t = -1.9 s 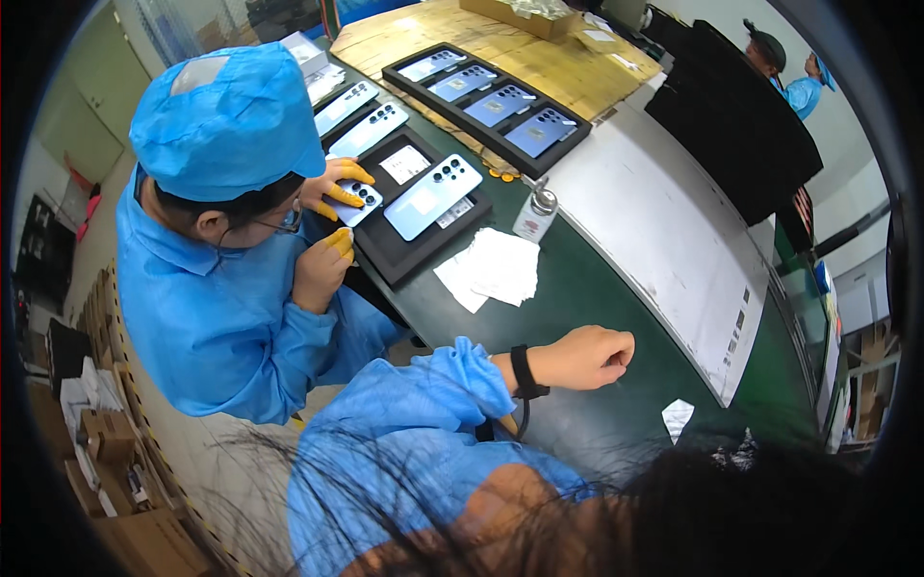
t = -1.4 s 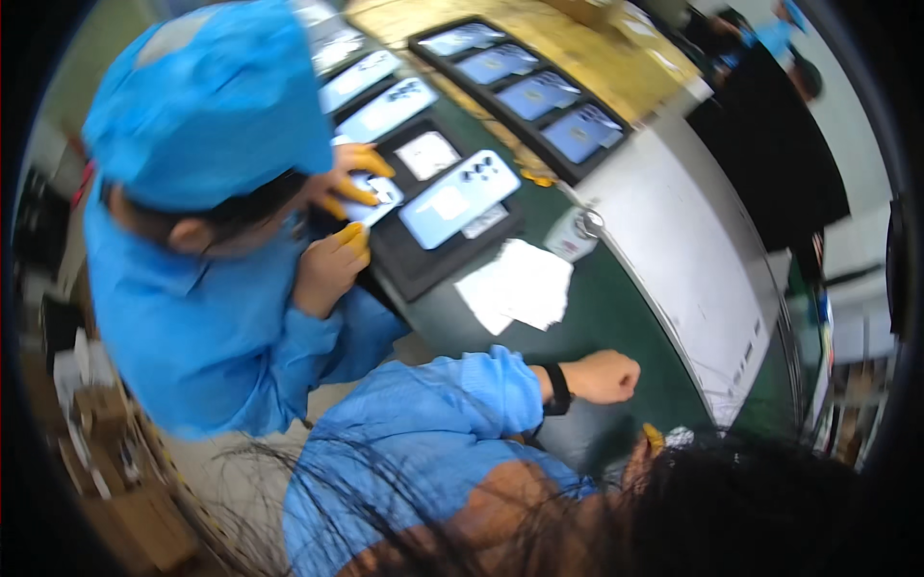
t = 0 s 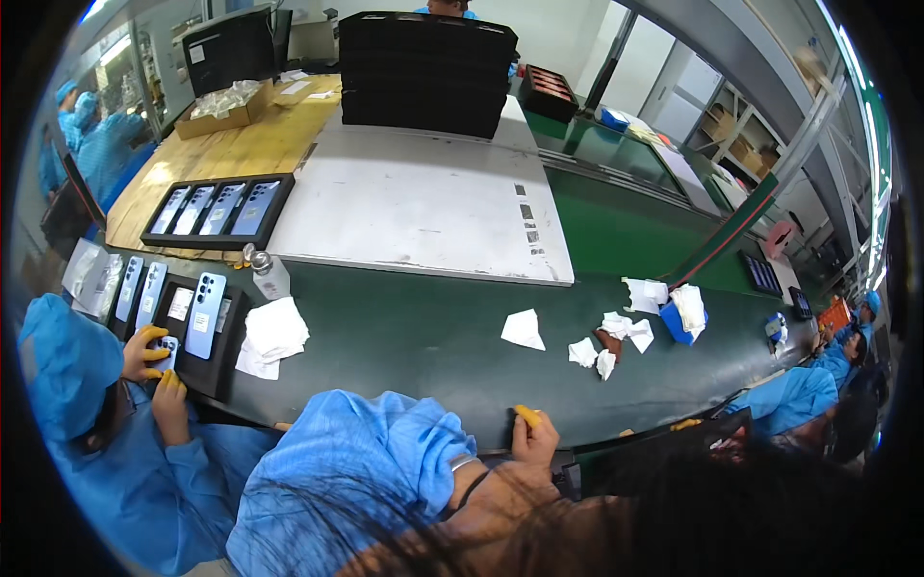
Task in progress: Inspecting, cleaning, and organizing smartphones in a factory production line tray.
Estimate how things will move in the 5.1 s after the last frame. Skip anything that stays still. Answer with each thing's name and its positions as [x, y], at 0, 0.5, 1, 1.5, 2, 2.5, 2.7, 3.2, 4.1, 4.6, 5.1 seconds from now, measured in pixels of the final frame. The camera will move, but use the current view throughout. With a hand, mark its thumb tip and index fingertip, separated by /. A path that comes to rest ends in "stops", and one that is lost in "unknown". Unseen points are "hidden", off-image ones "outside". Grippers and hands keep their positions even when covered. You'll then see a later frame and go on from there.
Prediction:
black foam phone tray: [217, 211] [217, 211] [217, 211] [216, 214] [235, 211] [400, 230] [438, 268] [421, 308] [457, 353] [447, 381] [452, 383]
light blue smartphone: [256, 208] [256, 208] [256, 208] [255, 210] [281, 196] [455, 279] [468, 335] [446, 373] [533, 395] [537, 395] [531, 386]
light blue smartphone: [221, 208] [221, 208] [221, 208] [222, 212] [243, 202] [413, 240] [444, 281] [428, 314] [483, 365] [480, 387] [485, 377]
light blue smartphone: [193, 209] [193, 209] [193, 209] [194, 212] [212, 207] [378, 203] [423, 231] [412, 256] [429, 331] [415, 372] [414, 373]
light blue smartphone: [169, 211] [169, 211] [169, 211] [169, 212] [183, 211] [349, 174] [408, 192] [402, 211] [380, 297] [352, 358] [369, 368]
left hand: [178, 380]/[173, 356] [391, 548]/[396, 550] [405, 332]/[408, 330] [416, 318]/[425, 315] [402, 329]/[406, 321] [378, 309]/[383, 303] [361, 296]/[362, 289] [384, 316]/[384, 301] [401, 381]/[396, 359] [409, 421]/[400, 414] [502, 403]/[504, 362]
right hand: [517, 416]/[517, 408] [524, 409]/[523, 402] [419, 279]/[417, 264] [263, 242]/[262, 224] [284, 230]/[298, 217] [425, 327]/[444, 323] [414, 380]/[434, 378] [527, 346]/[530, 336] [563, 404]/[582, 390] [568, 393]/[583, 375] [515, 400]/[543, 373]

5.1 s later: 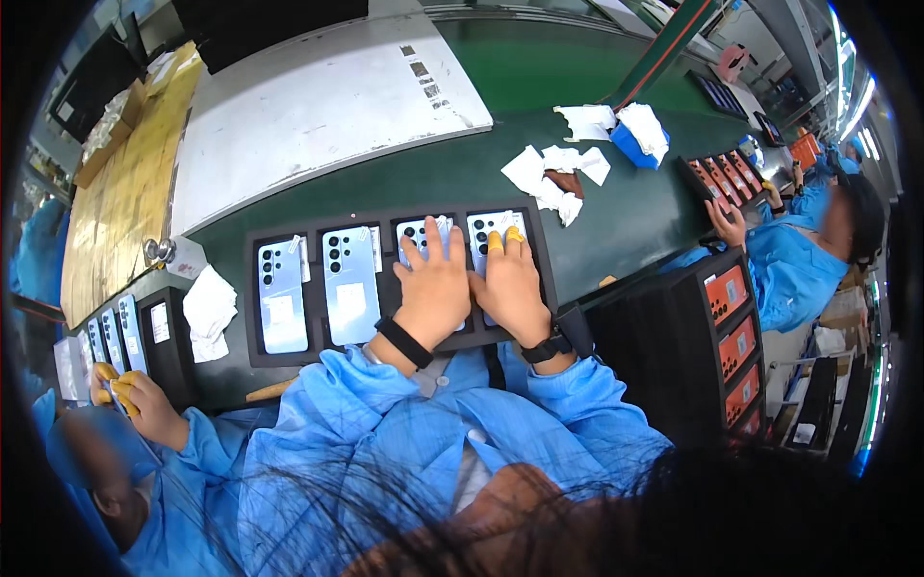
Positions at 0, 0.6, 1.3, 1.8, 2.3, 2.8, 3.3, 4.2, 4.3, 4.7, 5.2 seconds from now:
white handwritten paper sheet: hidden hidden hidden hidden hidden hidden hidden [810, 456] [806, 368] [752, 332] [758, 330]
left hand: [463, 282]/[450, 234] [438, 300]/[409, 257] [391, 280]/[414, 273] [449, 292]/[429, 244] [446, 285]/[425, 242] [437, 289]/[420, 242] [437, 283]/[419, 245] [431, 287]/[424, 244] [431, 285]/[426, 242] [438, 300]/[433, 254] [446, 304]/[433, 253]
right hand: [478, 274]/[500, 233] [480, 269]/[495, 231] [400, 384]/[374, 367] [486, 282]/[509, 251] [723, 369]/[742, 373] [710, 466]/[704, 447] [690, 464]/[687, 449] [781, 482]/[794, 479] [770, 408]/[781, 397] [741, 363]/[748, 346] [675, 297]/[690, 278]

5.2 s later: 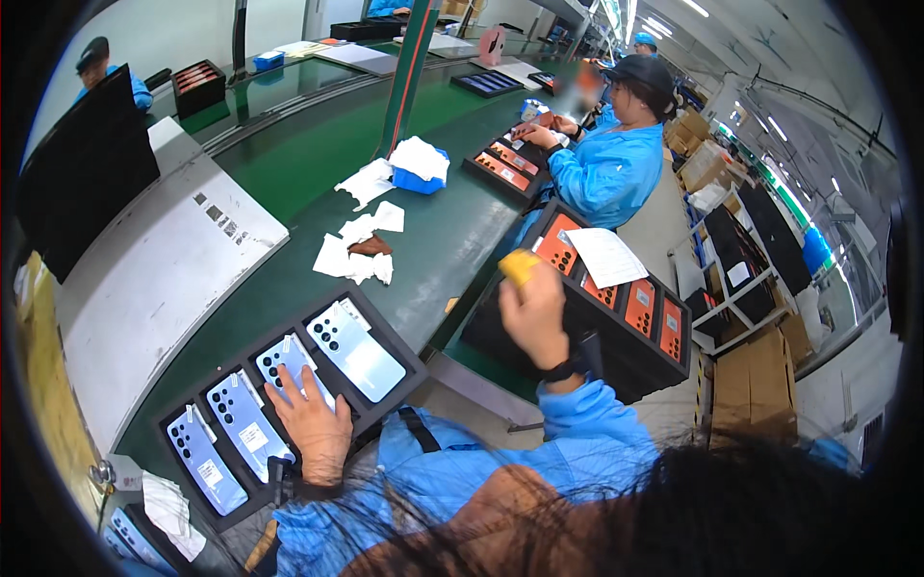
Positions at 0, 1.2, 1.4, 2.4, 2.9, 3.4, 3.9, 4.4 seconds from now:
white handwritten paper sheet: [606, 255] [603, 238] [590, 241] [598, 251] [589, 252] stops
right hand: [513, 282]/[516, 260] [627, 260]/[624, 252] [625, 259]/[614, 254] [626, 269]/[629, 260] [628, 272]/[654, 266] [428, 345]/[427, 322] [351, 386]/[348, 349] [364, 374]/[352, 328]

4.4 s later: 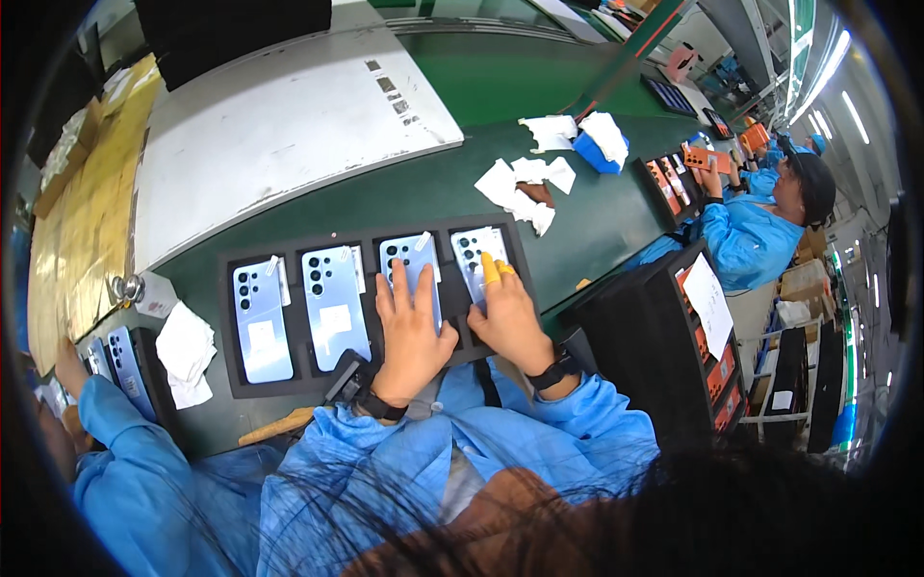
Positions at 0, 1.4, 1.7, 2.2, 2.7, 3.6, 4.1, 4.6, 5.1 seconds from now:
light blue smartphone: [481, 263] [412, 293] [412, 293] [413, 294] [413, 293] [433, 278] [437, 260] [420, 280] [426, 288]
light blue smartphone: [410, 271] [402, 294] [403, 296] [404, 298] [403, 296] [417, 279] [421, 263] [408, 281] [415, 291]
left hand: [439, 324]/[424, 269] [396, 312]/[392, 274] [392, 313]/[387, 273] [395, 315]/[384, 272] [393, 311]/[381, 269] [399, 316]/[403, 264] [407, 305]/[395, 249] [404, 329]/[384, 281] [407, 332]/[400, 283]
right hand: [478, 306]/[491, 258] [424, 311]/[415, 285] [423, 312]/[416, 284] [424, 312]/[416, 284] [422, 310]/[416, 280] [439, 306]/[436, 275] [446, 295]/[445, 250] [450, 316]/[445, 275] [443, 310]/[434, 277]

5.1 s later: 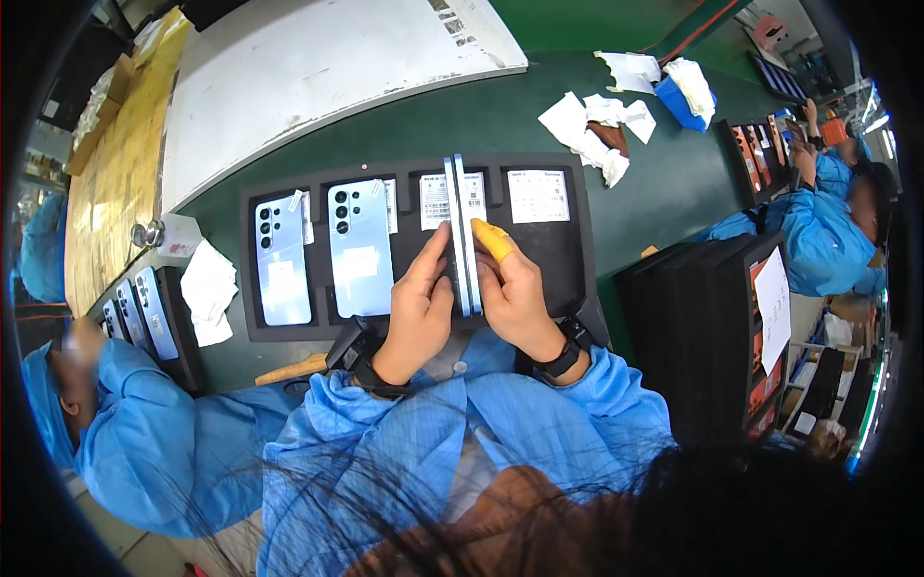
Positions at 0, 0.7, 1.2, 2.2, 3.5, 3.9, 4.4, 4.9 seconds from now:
light blue smartphone: [468, 235] [474, 237] [480, 231] [489, 225] [519, 226] [547, 186] [539, 192] [541, 194]
light blue smartphone: [456, 235] [462, 236] [467, 232] [469, 231] [472, 214] [447, 193] [456, 195] [456, 193]
left hand: [442, 282]/[439, 226] [446, 278]/[447, 218] [449, 269]/[447, 200] [457, 280]/[448, 204] [453, 233]/[465, 191] [431, 241]/[484, 242] [428, 214]/[480, 206] [356, 263]/[336, 209]
right hand: [486, 261]/[479, 223] [486, 261]/[479, 226] [490, 256]/[492, 214] [491, 262]/[497, 210] [561, 245]/[552, 223] [561, 247]/[555, 216] [546, 266]/[536, 241] [547, 265]/[549, 243]

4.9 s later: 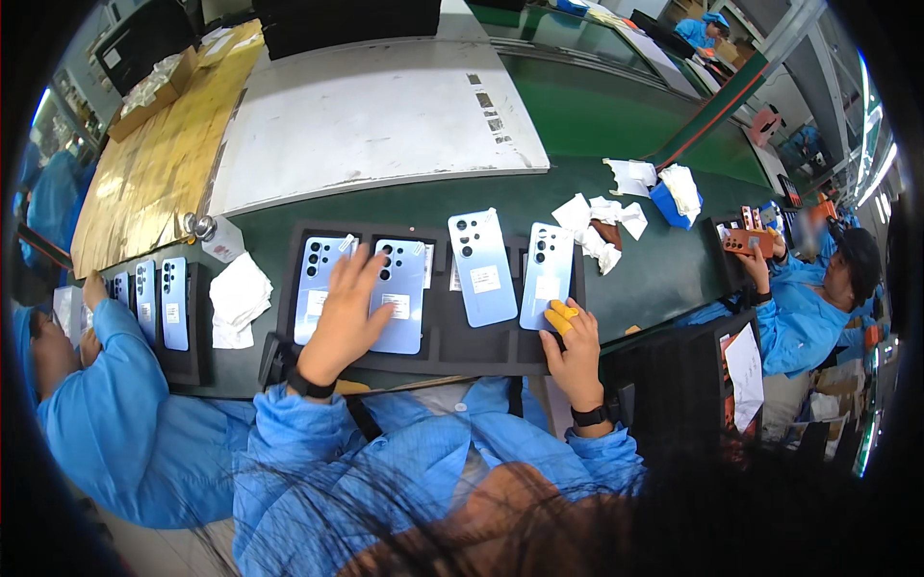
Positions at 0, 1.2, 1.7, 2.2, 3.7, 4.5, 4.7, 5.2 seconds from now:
light blue smartphone: [399, 296] [386, 278] [400, 279] [426, 268] [407, 287] [404, 283] [402, 283] [396, 289]
light blue smartphone: [319, 286] [310, 277] [314, 264] [303, 262] [400, 289] [400, 289] [398, 287] [387, 289]
left hand: [387, 307]/[382, 257] [345, 298]/[330, 257] [323, 293]/[312, 254] [302, 286]/[291, 280] [419, 370]/[400, 298] [421, 374]/[401, 300] [420, 375]/[398, 299] [408, 304]/[402, 268]
right hand: [545, 334]/[549, 315] [384, 308]/[392, 260] [381, 298]/[386, 247] [418, 292]/[437, 257] [428, 313]/[427, 278] [426, 316]/[427, 277] [425, 316]/[425, 277] [420, 307]/[424, 268]

